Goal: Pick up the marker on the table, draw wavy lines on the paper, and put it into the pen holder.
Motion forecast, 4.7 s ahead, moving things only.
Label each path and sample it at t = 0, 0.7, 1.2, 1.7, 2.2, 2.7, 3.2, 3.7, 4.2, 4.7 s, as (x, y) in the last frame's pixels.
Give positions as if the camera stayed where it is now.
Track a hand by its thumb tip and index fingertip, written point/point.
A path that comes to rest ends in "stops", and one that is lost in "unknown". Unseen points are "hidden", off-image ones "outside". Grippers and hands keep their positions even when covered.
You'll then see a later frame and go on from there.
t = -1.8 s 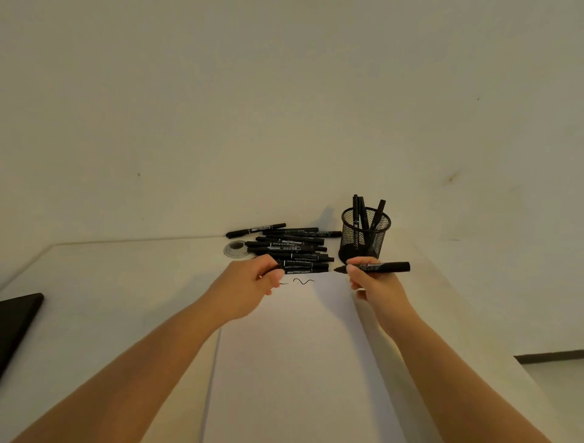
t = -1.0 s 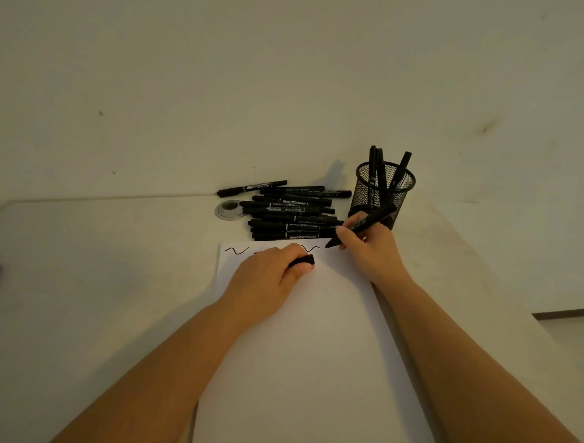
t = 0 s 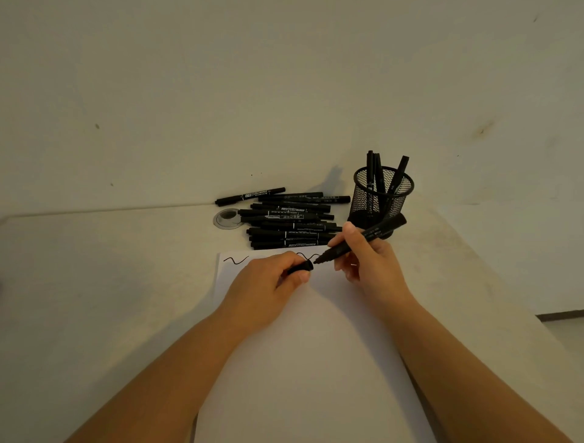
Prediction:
black marker: (361, 238) (336, 247) (341, 244) (340, 240) (317, 238) (311, 231) (396, 172) (385, 190) hidden hidden
black marker: (284, 216) (284, 216) (284, 216) (284, 216) (284, 216) (284, 216) (284, 216) (282, 213) (281, 192) (318, 243)
left hand: (307, 271)/(312, 268) (307, 266)/(309, 265) (303, 264)/(300, 272) (303, 260)/(310, 279) (292, 252)/(295, 259) (291, 237)/(295, 249) (244, 217)/(249, 212) (250, 214)/(253, 208) (248, 204)/(248, 200) (270, 253)/(274, 246)
right hand: (344, 221)/(329, 243) (322, 235)/(322, 250) (318, 237)/(325, 251) (318, 236)/(324, 249) (322, 238)/(324, 243) (329, 227)/(327, 214) (391, 178)/(401, 152) (384, 181)/(383, 179) (370, 192)/(368, 182) (310, 224)/(292, 244)

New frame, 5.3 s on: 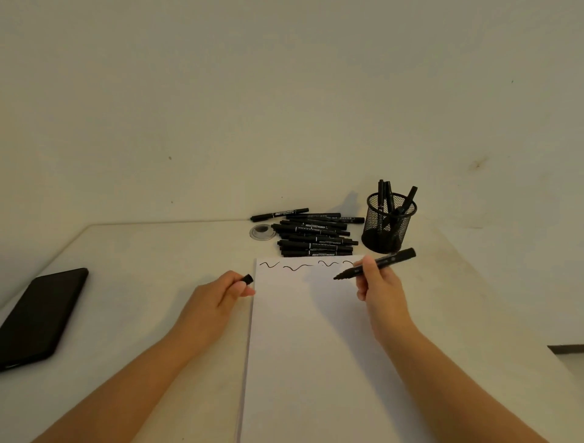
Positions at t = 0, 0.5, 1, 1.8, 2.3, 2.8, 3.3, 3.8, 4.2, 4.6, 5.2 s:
black marker: (376, 264) (337, 258) (286, 257) (298, 255) (276, 266) (272, 266) (267, 263) (271, 260) (306, 236) (397, 173) (393, 196)
left hand: (240, 282)/(249, 292) (258, 289)/(262, 290) (255, 289)/(262, 289) (254, 291)/(256, 294) (252, 288)/(254, 294) (246, 282)/(253, 292) (242, 273)/(244, 300) (240, 268)/(244, 289) (297, 223)/(286, 244) (312, 188)/(307, 202) (313, 215)/(313, 214)
right hand: (364, 255)/(351, 269) (322, 255)/(321, 261) (280, 261)/(277, 260) (293, 256)/(288, 256) (273, 266)/(271, 268) (267, 263)/(271, 273) (261, 265)/(264, 271) (288, 246)/(286, 250) (307, 247)/(304, 234) (393, 168)/(394, 160) (388, 196)/(388, 191)

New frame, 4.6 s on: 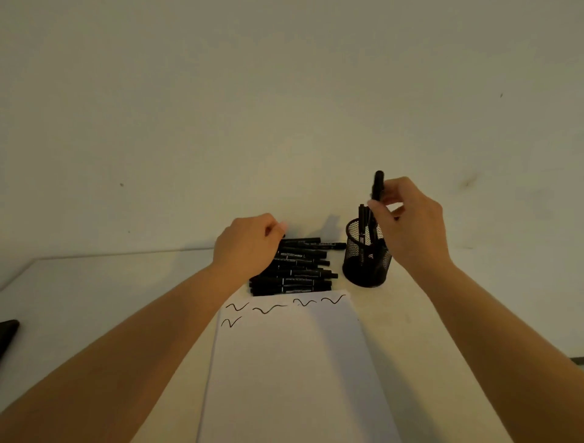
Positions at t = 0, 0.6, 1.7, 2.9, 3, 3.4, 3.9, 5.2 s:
black marker: (375, 206) (374, 227) hidden hidden hidden hidden hidden hidden
black marker: hidden hidden (311, 228) (374, 315) (374, 307) (292, 291) (273, 303) (262, 318)
left hand: (282, 219)/(278, 234) (290, 241)/(290, 239) (300, 229)/(298, 226) (220, 365)/(222, 393) (206, 361)/(207, 381) (246, 355)/(257, 342) (249, 359)/(258, 339) (237, 340)/(242, 336)
right hand: (371, 197)/(373, 188) (369, 224)/(370, 217) (353, 230)/(351, 225) (352, 304)/(359, 318) (357, 295)/(357, 311) (277, 286)/(273, 291) (260, 302)/(258, 304) (253, 310)/(252, 318)

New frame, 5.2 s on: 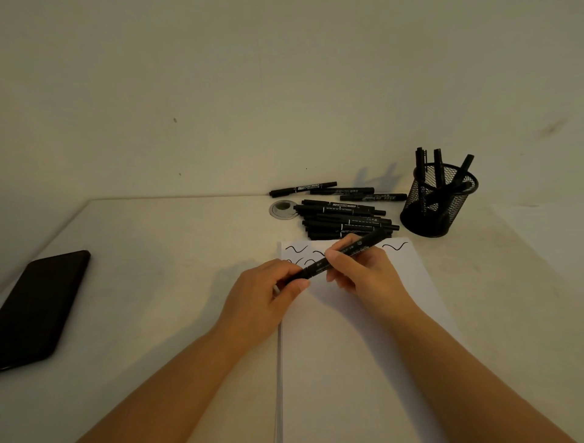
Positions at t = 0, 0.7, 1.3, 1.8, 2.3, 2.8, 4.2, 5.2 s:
black marker: (332, 258) (333, 256) (334, 253) (313, 259) (360, 232) (495, 144) (429, 168) (429, 168)
black marker: (373, 196) (373, 196) (373, 196) (373, 196) (373, 196) (371, 197) (387, 201) (446, 253)
left hand: (307, 279)/(308, 277) (297, 267)/(298, 278) (292, 265)/(290, 300) (284, 263)/(289, 274) (367, 208)/(342, 243) (349, 182)/(345, 185) (350, 224)/(354, 221) (304, 288)/(309, 318)
right hand: (323, 250)/(325, 257) (324, 245)/(316, 260) (317, 249)/(314, 258) (335, 242)/(335, 248) (351, 248)/(351, 232) (494, 127)/(505, 116) (380, 199)/(375, 213) (412, 245)/(416, 262)

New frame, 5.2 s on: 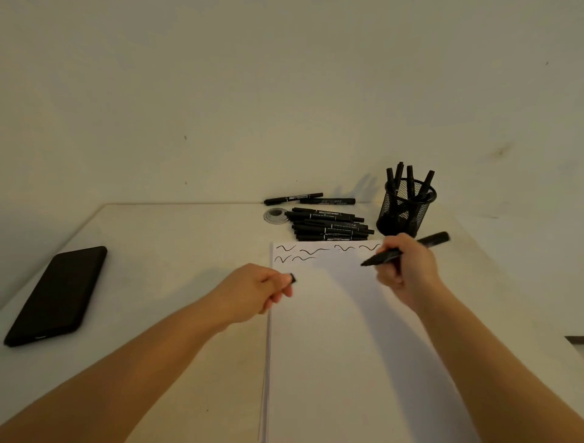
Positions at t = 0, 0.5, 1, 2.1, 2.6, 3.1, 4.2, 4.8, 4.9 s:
black marker: (406, 249) (358, 233) (341, 233) (349, 238) (339, 252) (348, 251) (337, 210) (426, 167) (422, 174)
left hand: (290, 274)/(293, 297) (318, 268)/(315, 267) (317, 267)/(316, 266) (314, 267)/(313, 265) (317, 267)/(314, 268) (315, 269)/(317, 285) (337, 192)/(320, 205) (321, 189)/(320, 185) (323, 189)/(325, 184)
right hand: (378, 242)/(379, 254) (342, 232)/(338, 236) (328, 234)/(326, 234) (336, 237)/(336, 242) (330, 233)/(323, 256) (326, 249)/(331, 262) (337, 221)/(337, 211) (421, 168)/(426, 159) (419, 175)/(424, 162)

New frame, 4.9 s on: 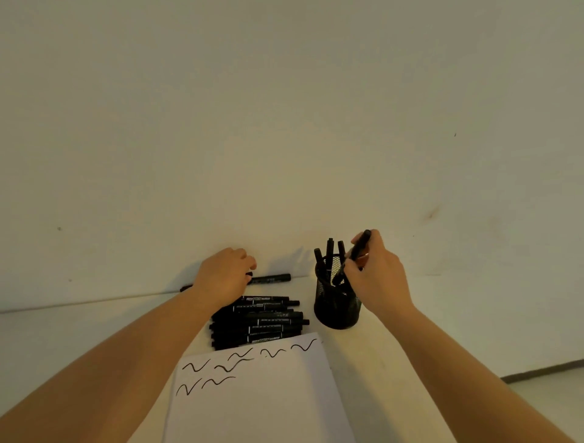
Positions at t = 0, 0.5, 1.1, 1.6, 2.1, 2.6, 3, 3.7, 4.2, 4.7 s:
black marker: (352, 257) (337, 267) hidden hidden hidden hidden hidden hidden hidden hidden
black marker: (262, 279) (265, 284) (267, 271) (277, 373) (285, 438) (363, 387) (294, 331) (290, 341) (289, 354) (262, 375)
left hand: (251, 270)/(255, 261) (250, 280)/(251, 279) (258, 278)/(254, 273) (244, 392)/(253, 382) outside (152, 442)/outside (245, 419)/(249, 406) (242, 423)/(247, 414) (239, 417)/(236, 427) (237, 416)/(234, 426)
right hand: (350, 257)/(352, 242) (334, 265)/(336, 262) (330, 259)/(330, 249) (285, 342)/(280, 371) (267, 413)/outside (341, 366)/(346, 399) (269, 335)/(265, 339) (274, 341)/(274, 353) (271, 347)/(273, 362) (241, 366)/(244, 389)

